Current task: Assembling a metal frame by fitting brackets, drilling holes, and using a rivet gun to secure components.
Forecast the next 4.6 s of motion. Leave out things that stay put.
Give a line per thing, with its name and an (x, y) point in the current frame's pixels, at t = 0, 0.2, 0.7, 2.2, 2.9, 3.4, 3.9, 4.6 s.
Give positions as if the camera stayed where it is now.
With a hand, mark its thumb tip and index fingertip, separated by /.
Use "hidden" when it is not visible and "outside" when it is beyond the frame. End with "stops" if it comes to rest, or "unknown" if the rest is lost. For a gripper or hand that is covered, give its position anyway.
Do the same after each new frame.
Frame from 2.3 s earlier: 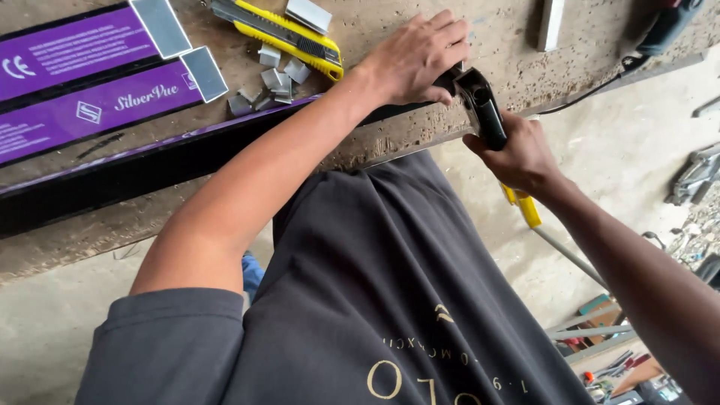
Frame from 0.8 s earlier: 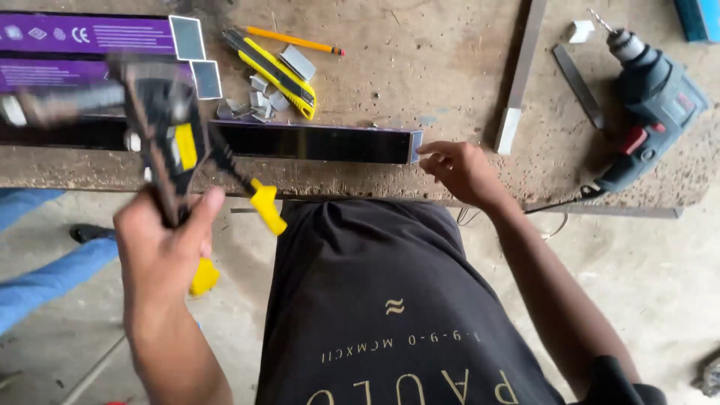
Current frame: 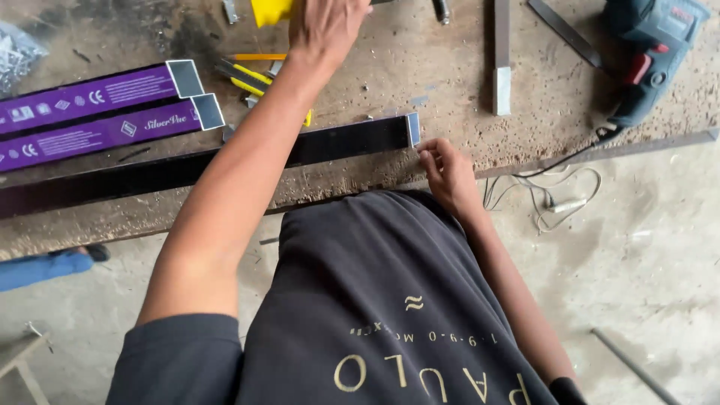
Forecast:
yellow-handled rivet gun: (277, 10) (266, 25) hidden hidden hidden hidden hidden hidden
electric drill: (655, 47) (655, 47) (655, 47) (655, 47) (655, 47) (644, 70) (637, 84) (495, 237)
long black metal tube: (186, 169) (186, 169) (223, 163) (242, 160) (239, 161) (237, 165) (227, 169) (228, 166)
left hand: outside/(359, 7) (374, 38)/(356, 57) (403, 154)/(386, 109) (403, 154)/(393, 111) (414, 156)/(389, 113) (418, 160)/(400, 111) (412, 160)/(398, 121) (404, 153)/(393, 113)
right hand: (423, 153)/(419, 153) (423, 143)/(432, 160) (408, 128)/(422, 154) (412, 145)/(401, 145) (411, 141)/(404, 146) unknown

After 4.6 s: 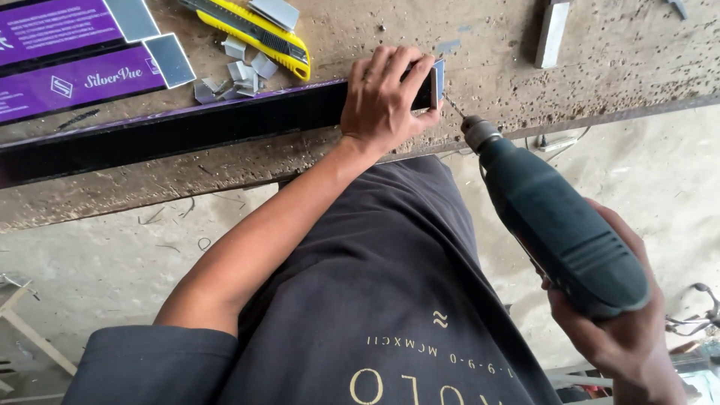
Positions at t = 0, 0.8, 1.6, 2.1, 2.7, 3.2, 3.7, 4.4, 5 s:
electric drill: (557, 225) (509, 207) (499, 190) (492, 191) (490, 194) (472, 178) (506, 222) (545, 266) (536, 260)
long black metal tube: (219, 126) (219, 123) (220, 123) (204, 119) (202, 119) (206, 120) (193, 128) (166, 133) (169, 127)
left hand: (433, 105)/(427, 54) (435, 108)/(426, 55) (428, 111)/(426, 55) (432, 99)/(420, 51) (401, 113)/(419, 57) (396, 115)/(416, 57) (398, 119)/(417, 58) (414, 113)/(431, 91) (413, 92)/(449, 88)
right hand: (555, 295)/(592, 205) (534, 279)/(546, 191) (568, 271)/(511, 154) (569, 287)/(510, 147) (571, 291)/(508, 154) (544, 231)/(478, 144) (589, 309)/(525, 184) (559, 336)/(572, 247) (548, 337)/(572, 242)

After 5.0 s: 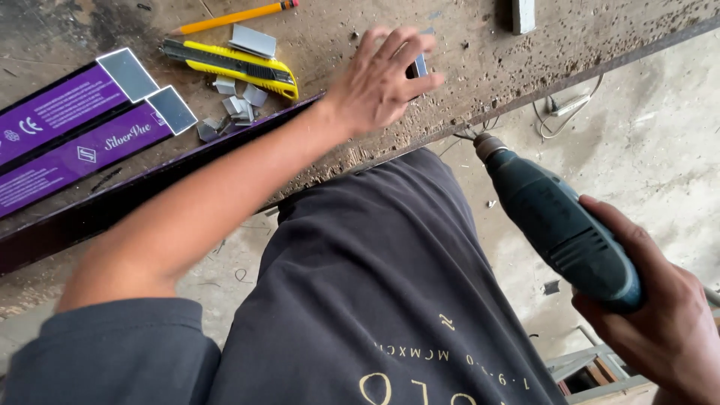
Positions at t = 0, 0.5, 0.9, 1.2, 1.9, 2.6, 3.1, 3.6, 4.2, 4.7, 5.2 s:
yellow-handled rivet gun: hidden hidden hidden hidden hidden hidden hidden outside outside (184, 140) (233, 298)
electric drill: (559, 225) (580, 177) (571, 164) (529, 167) (488, 162) (438, 142) outside outside outside hidden hidden
long black metal tube: (186, 169) (226, 152) (242, 147) (245, 144) (265, 138) (290, 124) (264, 133) (238, 152) (171, 164) stops
left hand: (404, 87)/(437, 74) (437, 81)/(396, 50) (434, 81)/(401, 43) (432, 84)/(402, 42) (434, 83)/(405, 45) (438, 83)/(400, 42) (438, 86)/(397, 40) (431, 77)/(403, 33) outside (175, 141)/(199, 156) (233, 327)/(214, 299)
right hand: (590, 301)/(594, 200) (593, 230)/(624, 135) (622, 207)/(630, 103) (606, 194)/(576, 99) (603, 169)/(520, 91) (558, 121)/(458, 72) outside outside outside outside outside

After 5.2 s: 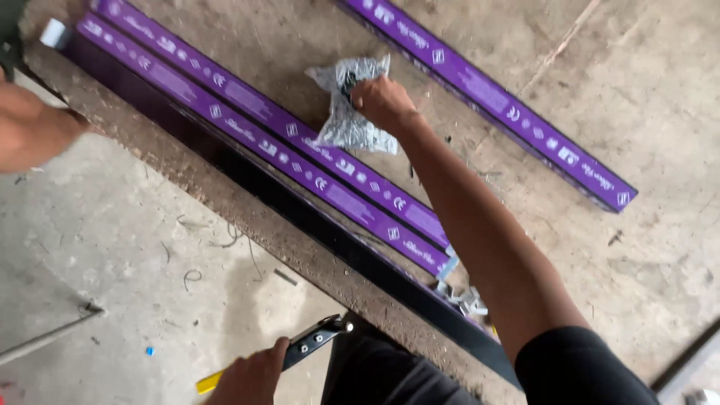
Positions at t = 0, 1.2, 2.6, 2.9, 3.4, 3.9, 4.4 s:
yellow-handled rivet gun: (288, 354) (426, 338) (445, 367) (533, 385) outside outside outside
long black metal tube: (287, 208) (287, 208) (287, 208) (287, 208) (287, 208) (443, 307) (418, 301)
blind rivet: hidden (522, 347) (518, 374) (608, 373) outside hidden hidden
left hand: (270, 378)/(283, 342) (403, 367)/(431, 327) (428, 398)/(469, 357) outside outside (519, 388)/(555, 390) (524, 390)/(549, 399)
right hand: (364, 100)/(360, 109) (516, 351)/(514, 334) outside/(604, 371) (495, 385)/(495, 389) outside outside outside

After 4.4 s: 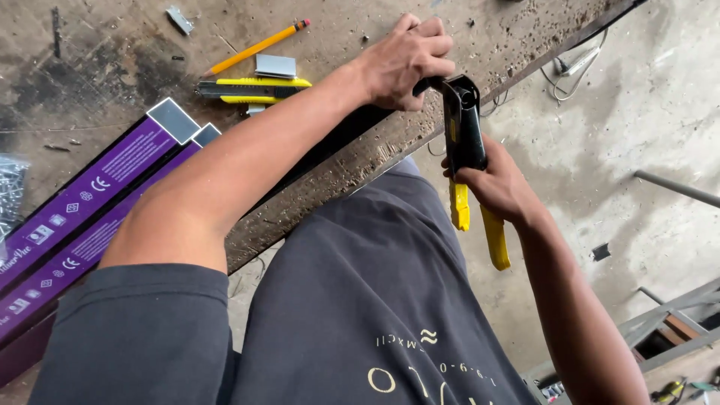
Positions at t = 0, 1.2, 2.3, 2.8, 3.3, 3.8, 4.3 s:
yellow-handled rivet gun: (468, 153) (470, 153) (459, 148) (456, 143) (520, 254) (610, 133) hidden
long black metal tube: (304, 163) (303, 182) (267, 180) (283, 167) (205, 215) stops
left hand: (419, 101)/(437, 77) (420, 107)/(440, 77) (418, 97)/(429, 74) (420, 93)/(446, 64) unknown
right hand: (459, 177)/(453, 156) (438, 174)/(466, 166) (440, 166)/(468, 154) (442, 157)/(448, 137) (513, 261)/(521, 275) (587, 192)/(581, 210) (428, 64)/(446, 75)

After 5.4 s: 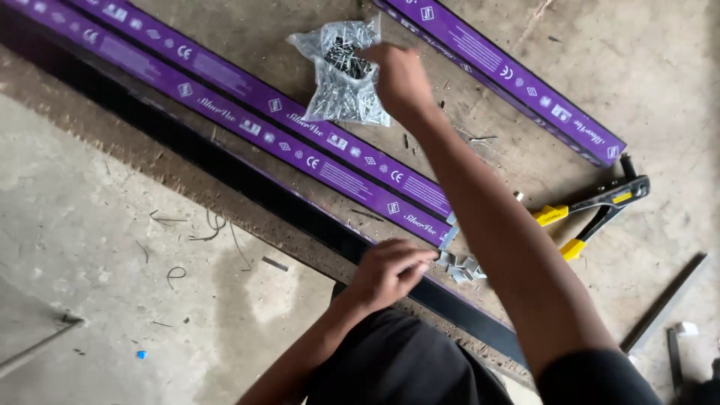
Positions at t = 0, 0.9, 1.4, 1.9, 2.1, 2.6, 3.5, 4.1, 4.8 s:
long black metal tube: (248, 186) (339, 235) (411, 278) outside (446, 322) (364, 245) (349, 230) stops
long aluminium angle bracket: (502, 248) (502, 248) (502, 248) (502, 248) (502, 248) (502, 248) (518, 267) (508, 259) (508, 259)
small aluminium angle bracket: hidden hidden hidden hidden hidden hidden (461, 247) (559, 376) hidden
blind rivet: hidden hidden (576, 369) (600, 381) (610, 385) (635, 398) stops
left hand: (421, 259)/(432, 253) (437, 293)/(437, 282) (542, 380)/(578, 355) outside outside (523, 355)/(543, 335) (474, 259)/(464, 256) (551, 367)/(555, 368) (508, 297)/(508, 280)
right hand: (388, 65)/(359, 56) (460, 318)/(459, 310) (593, 387)/(594, 375) (657, 395)/(670, 384) (649, 388)/(659, 378) (524, 288)/(526, 276) (525, 281)/(531, 277) (556, 388)/(557, 369) (517, 284)/(519, 283)

